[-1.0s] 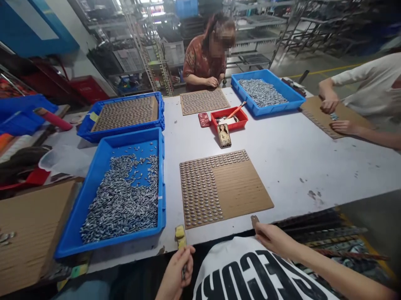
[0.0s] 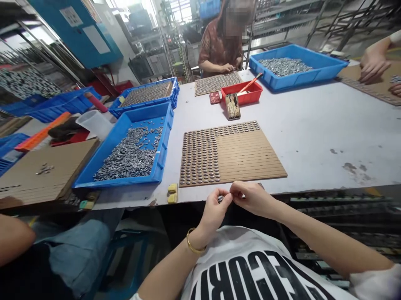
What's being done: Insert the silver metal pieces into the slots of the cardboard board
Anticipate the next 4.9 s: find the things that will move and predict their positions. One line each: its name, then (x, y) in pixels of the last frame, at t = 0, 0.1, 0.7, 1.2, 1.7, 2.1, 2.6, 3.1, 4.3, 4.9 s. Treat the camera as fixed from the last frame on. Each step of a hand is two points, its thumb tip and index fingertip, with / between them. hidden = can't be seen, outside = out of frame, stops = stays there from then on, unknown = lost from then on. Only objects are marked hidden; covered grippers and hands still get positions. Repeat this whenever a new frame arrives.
handful of silver metal pieces: (221, 199) (219, 198) (209, 148) (202, 143) (205, 146) (203, 143) (208, 143) (211, 144) (206, 140) (205, 139)
left hand: (233, 194)/(229, 197) (230, 192)/(228, 196) (211, 142)/(210, 140) (202, 133)/(203, 138) (205, 137)/(206, 140) (205, 133)/(208, 137) (213, 136)/(212, 141) (212, 137)/(212, 137) (210, 133)/(210, 136) (211, 133)/(210, 136)
right hand: (234, 196)/(233, 197) (232, 194)/(231, 197) (229, 139)/(228, 141) (217, 134)/(215, 137) (217, 135)/(217, 138) (217, 134)/(216, 134) (215, 139)/(213, 140) (224, 133)/(222, 135) (232, 112)/(230, 108) (212, 134)/(211, 135)

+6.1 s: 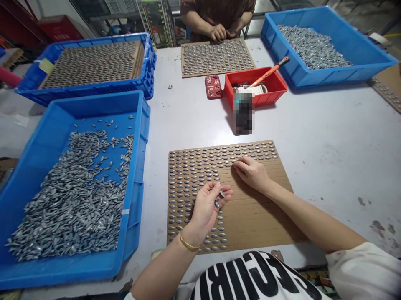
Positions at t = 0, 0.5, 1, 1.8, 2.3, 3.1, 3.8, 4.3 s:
handful of silver metal pieces: (219, 199) (217, 201) (220, 193) hidden hidden (233, 181) (242, 191) (237, 186)
left hand: (221, 184)/(220, 186) (221, 185)/(223, 185) (233, 188)/(231, 184) (237, 173)/(240, 167) (237, 171)/(239, 163) (227, 165)/(234, 167) (253, 181)/(250, 181) (241, 178)/(238, 174)
right hand: (238, 166)/(234, 167) (237, 166)/(234, 168) (234, 193)/(229, 190) (244, 164)/(241, 166) (245, 163)/(242, 167) (248, 178)/(240, 172) (256, 182)/(252, 183) (254, 165)/(248, 166)

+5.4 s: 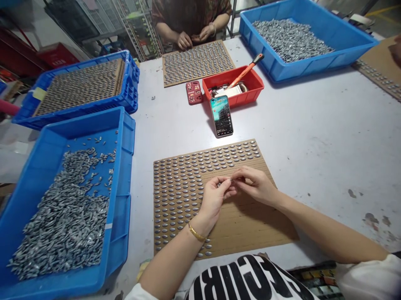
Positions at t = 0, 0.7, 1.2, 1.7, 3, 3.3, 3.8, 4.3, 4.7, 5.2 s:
handful of silver metal pieces: (222, 190) (228, 196) (228, 193) (235, 193) (238, 191) (242, 190) (243, 192) (240, 193) (242, 193) (244, 194)
small oval silver metal piece: hidden hidden hidden hidden (244, 177) (245, 173) (252, 159) (253, 160) hidden hidden
left hand: (233, 181)/(232, 181) (233, 181)/(229, 182) (234, 177)/(231, 179) (240, 178)/(235, 179) (245, 178)/(241, 177) (250, 177)/(251, 172) (249, 185)/(244, 179) (248, 176)/(243, 178) (255, 181)/(249, 179) (250, 182)/(246, 179)
right hand: (237, 181)/(233, 183) (241, 164)/(239, 166) (239, 183)/(233, 182) (247, 176)/(244, 177) (249, 179)/(245, 179) (253, 178)/(244, 174) (256, 160)/(252, 161) (258, 162)/(253, 161) (255, 181)/(249, 181) (264, 159)/(259, 159)

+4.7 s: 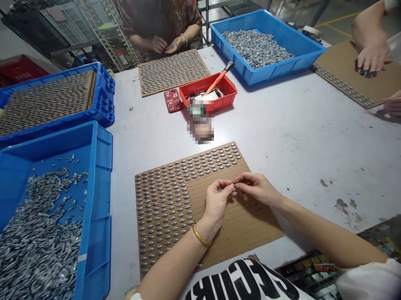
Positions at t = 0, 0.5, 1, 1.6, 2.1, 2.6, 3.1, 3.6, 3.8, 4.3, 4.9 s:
handful of silver metal pieces: (225, 199) (227, 200) (218, 201) (204, 219) (194, 233) (187, 234) (179, 224) (173, 224) (178, 230) hidden hidden
left hand: (236, 186)/(231, 184) (232, 186)/(228, 184) (218, 183)/(219, 184) (196, 196)/(201, 198) (196, 216)/(199, 217) (189, 215)/(194, 219) (187, 216)/(190, 215) (175, 216)/(176, 208) (178, 216)/(180, 213) (179, 217)/(186, 214) (177, 213)/(181, 215)
right hand: (236, 186)/(232, 185) (244, 161)/(240, 162) (242, 165)/(238, 162) (212, 216)/(206, 217) (204, 217)/(199, 217) (199, 219)/(191, 218) (192, 217)/(190, 219) (200, 197)/(197, 196) (195, 193)/(193, 194) (192, 187)/(191, 190) (187, 217)/(181, 216)

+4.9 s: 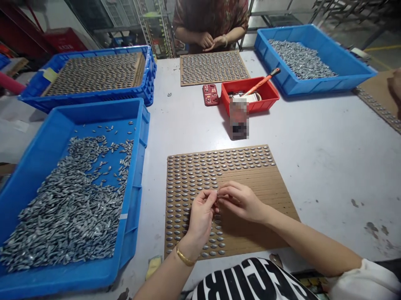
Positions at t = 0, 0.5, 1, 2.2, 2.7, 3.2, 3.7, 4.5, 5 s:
handful of silver metal pieces: hidden (198, 189) (219, 201) hidden hidden hidden hidden hidden hidden
small oval silver metal piece: hidden hidden hidden (225, 200) (224, 194) (231, 189) (231, 172) (231, 171) hidden
left hand: (216, 193)/(216, 197) (207, 191)/(204, 183) (220, 196)/(220, 192) (226, 200)/(226, 197) (224, 194)/(223, 192) (232, 189)/(232, 192) (230, 190)/(228, 192) (236, 194)/(235, 191) (230, 189)/(227, 189)
right hand: (224, 199)/(218, 197) (238, 180)/(233, 180) (233, 176)/(229, 177) (231, 175)/(227, 176) (232, 187)/(227, 184) (239, 193)/(230, 190) (237, 174)/(231, 175) (236, 174)/(234, 176) (237, 189)/(233, 190)

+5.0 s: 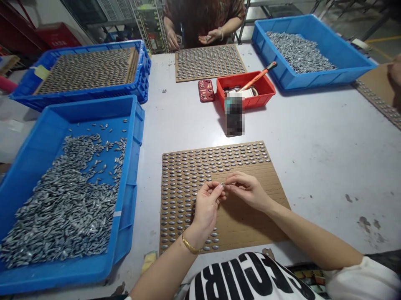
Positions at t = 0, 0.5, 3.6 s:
left hand: (223, 186)/(220, 186) (226, 188)/(229, 186) (38, 217)/(41, 211)
right hand: (229, 186)/(226, 187) (235, 187)/(228, 185) (240, 115)/(239, 104)

